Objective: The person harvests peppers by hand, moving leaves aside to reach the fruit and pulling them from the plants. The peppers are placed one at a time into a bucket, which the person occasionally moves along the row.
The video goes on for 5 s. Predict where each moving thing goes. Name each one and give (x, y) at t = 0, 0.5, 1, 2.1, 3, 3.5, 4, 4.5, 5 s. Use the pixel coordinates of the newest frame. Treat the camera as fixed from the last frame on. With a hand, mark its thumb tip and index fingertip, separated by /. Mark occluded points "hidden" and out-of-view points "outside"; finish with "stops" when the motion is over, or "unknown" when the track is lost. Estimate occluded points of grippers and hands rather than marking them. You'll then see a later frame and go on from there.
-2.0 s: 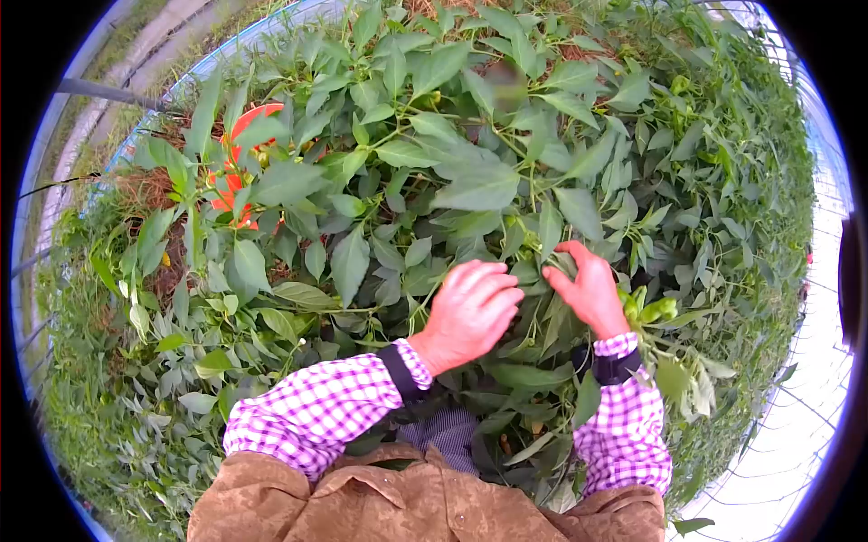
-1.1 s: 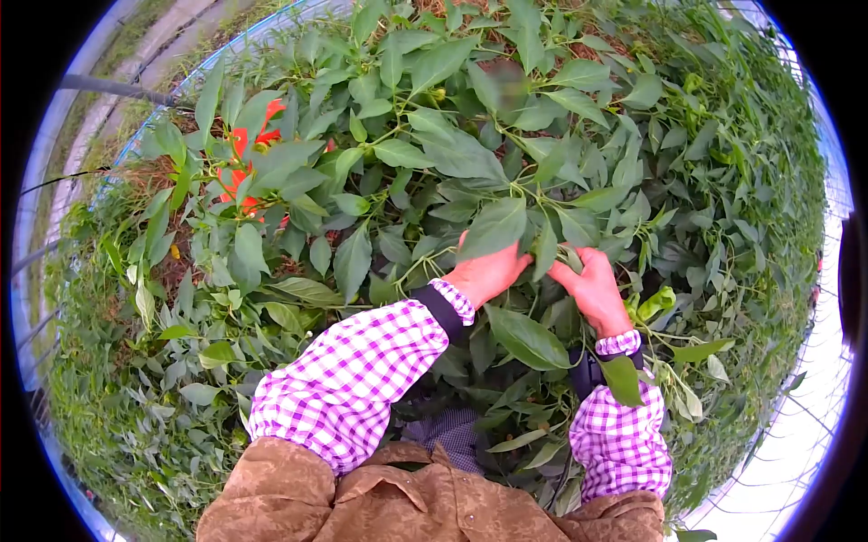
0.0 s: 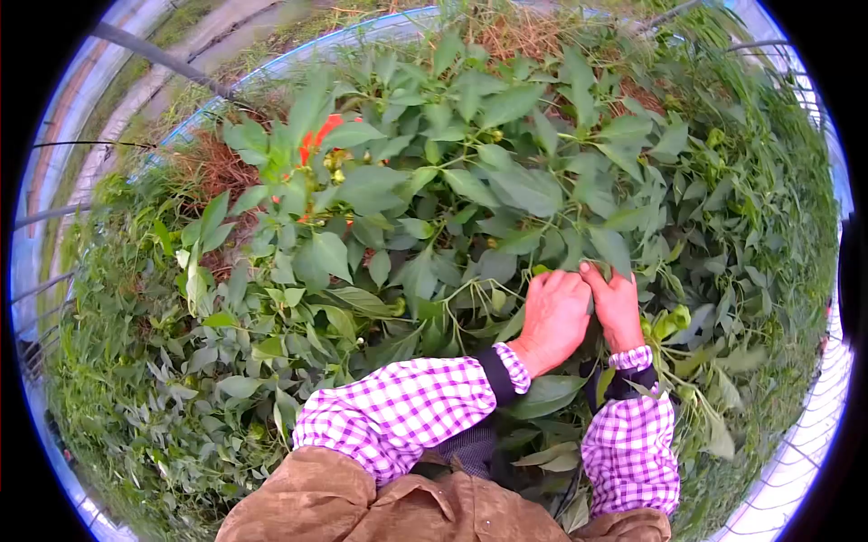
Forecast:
tapered green pepper: hidden hidden hidden (351, 321) (386, 270) (396, 307) (355, 365) (358, 365) (225, 177)
left hand: (581, 306)/(586, 288) (167, 73)/(195, 63) (241, 143)/(238, 137) (506, 377)/(514, 365) (380, 302)/(376, 297) (376, 299)/(382, 303) (375, 329)/(370, 329) (376, 327)/(373, 329) (204, 168)/(204, 165)
right hand: (586, 259)/(587, 256) (594, 285)/(594, 281) (593, 281)/(596, 278) (457, 317)/(454, 305) (434, 307)/(436, 301) (393, 323)/(396, 297) (378, 367)/(364, 346) (388, 321)/(380, 311) (395, 328)/(390, 319)

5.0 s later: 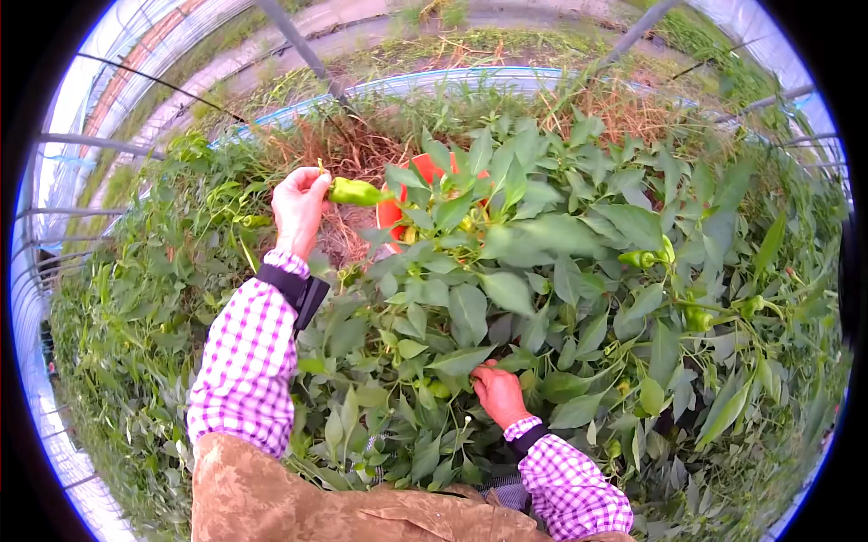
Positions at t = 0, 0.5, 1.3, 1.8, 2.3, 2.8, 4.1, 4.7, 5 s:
plump green pepper: hidden hidden (528, 226) (528, 226) (528, 226) (534, 212) (441, 255) hidden hidden
left hand: (328, 173)/(327, 168) (511, 212)/(496, 190) (525, 399)/(524, 389) (542, 427)/(553, 404) (502, 215)/(502, 215) (539, 184)/(543, 187) (464, 202)/(464, 229) (426, 193)/(421, 193) (439, 176)/(435, 182)
right hand: (476, 378)/(473, 369) (475, 379)/(473, 370) (503, 293)/(502, 265) (524, 287)/(521, 282) (527, 315)/(526, 309) (525, 324)/(523, 316) (601, 250)/(598, 242) (641, 270)/(638, 262) (622, 288)/(614, 274)

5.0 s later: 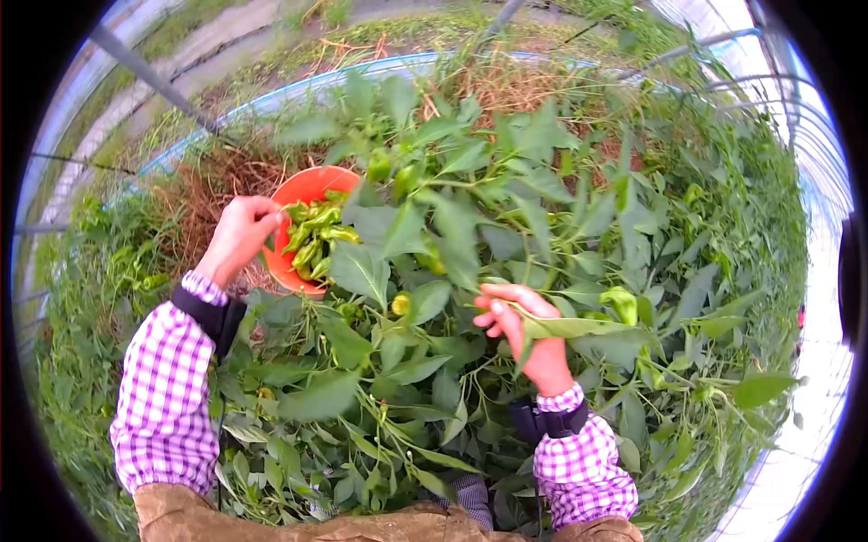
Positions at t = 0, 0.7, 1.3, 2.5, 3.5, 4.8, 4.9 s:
left hand: (277, 214)/(277, 220) (254, 233)/(264, 220) (434, 408)/(444, 406) (577, 441)/(580, 439) (577, 426)/(576, 426) (576, 399)/(569, 405) (576, 398)/(570, 403)
right hand: (495, 300)/(486, 284) (549, 397)/(550, 386) (520, 443)/(524, 424) (545, 477)/(559, 456) (566, 425)/(562, 417) (568, 441)/(567, 441) (567, 440)/(569, 441)

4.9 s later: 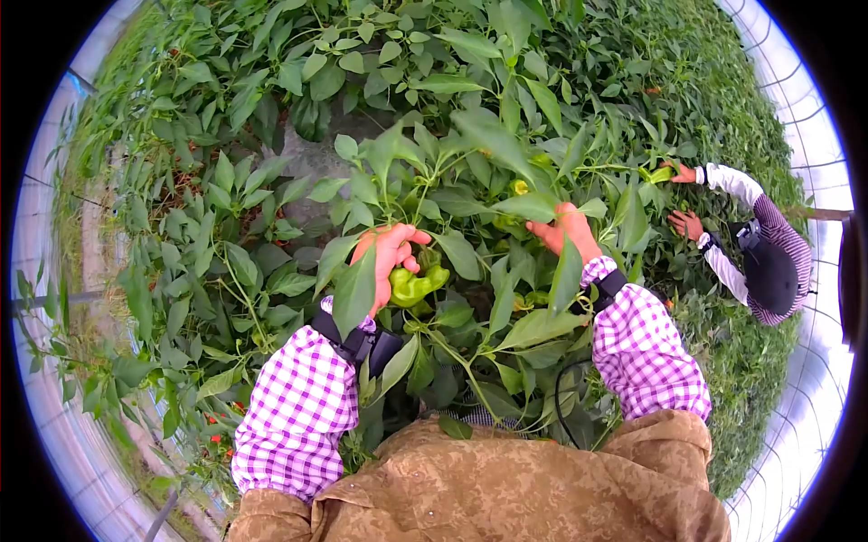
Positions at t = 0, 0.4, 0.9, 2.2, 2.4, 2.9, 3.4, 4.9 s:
curved wrinkled green pepper: (415, 285) (419, 284) (416, 308) (471, 280) (455, 285) hidden hidden hidden
left hand: (411, 224)/(423, 234) (417, 231)/(424, 234) (413, 237)/(416, 255) (489, 240)/(491, 232) (492, 238)/(488, 240) (477, 278)/(479, 275) (297, 335)/(293, 319) (194, 385)/(193, 382)
right hand: (529, 224)/(538, 217) (512, 211)/(522, 217) (515, 205)/(508, 206) (494, 213)/(488, 218) (493, 215)/(488, 230) (484, 207)/(489, 217) (324, 375)/(324, 348) (352, 260)/(359, 261)

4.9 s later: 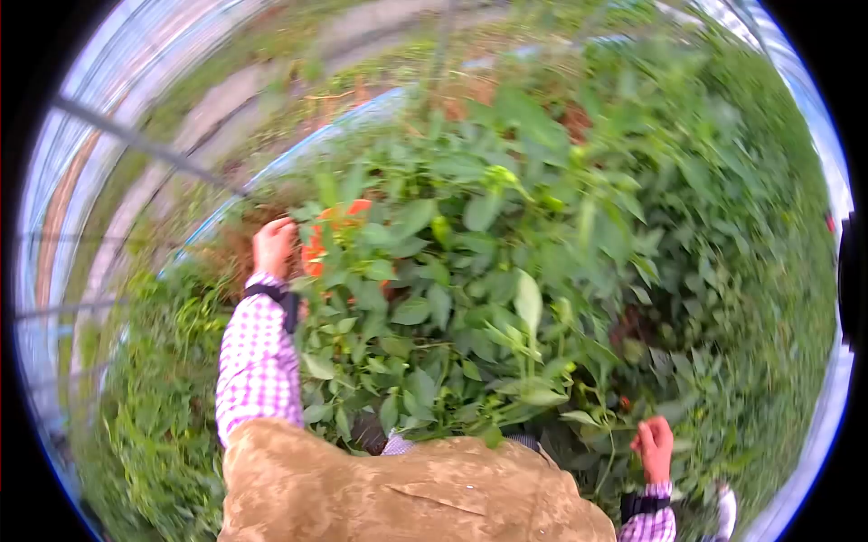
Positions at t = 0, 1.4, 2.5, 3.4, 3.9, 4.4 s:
left hand: (289, 223)/(289, 218) (402, 429)/(402, 407) (369, 495)/(367, 483) (654, 332)/(648, 328) (574, 252)/(567, 253) (558, 257)/(554, 253)
right hand: (642, 421)/(643, 427) (640, 479)/(641, 465) (638, 479)/(641, 463) (733, 323)/(727, 321) (715, 332)/(710, 332) (721, 347)/(717, 348)

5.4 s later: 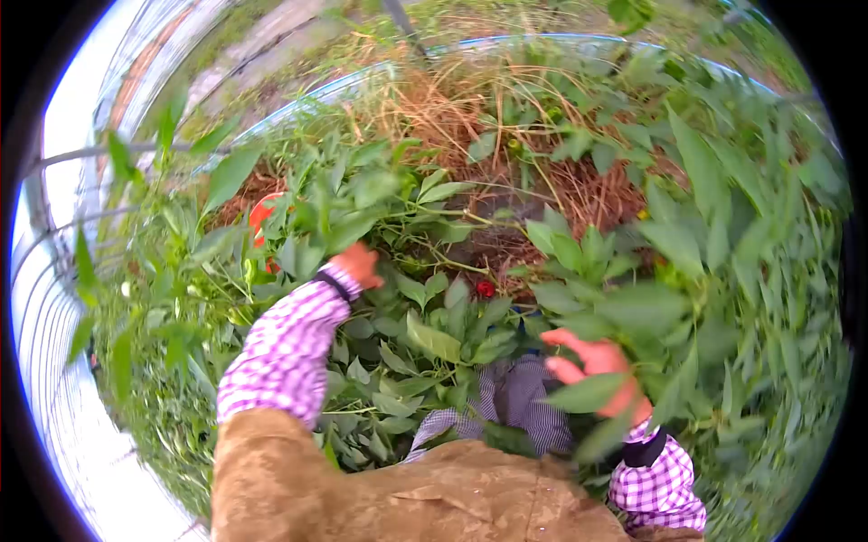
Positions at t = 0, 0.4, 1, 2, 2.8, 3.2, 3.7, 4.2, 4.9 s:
left hand: (380, 282)/(368, 259) (335, 358)/(314, 338) (326, 415)/(302, 396) (333, 393)/(309, 361) (423, 228)/(421, 199) (427, 221)/(435, 209) (437, 210)/(439, 203) (434, 224)/(431, 219) (430, 214)/(427, 221)
right hand: (554, 363)/(550, 338) (540, 287)/(538, 275) (415, 214)/(410, 212) (447, 215)/(456, 202) (437, 214)/(442, 206) (443, 227)/(447, 226) (465, 213)/(456, 195) (458, 232)/(453, 222) (447, 214)/(460, 224)

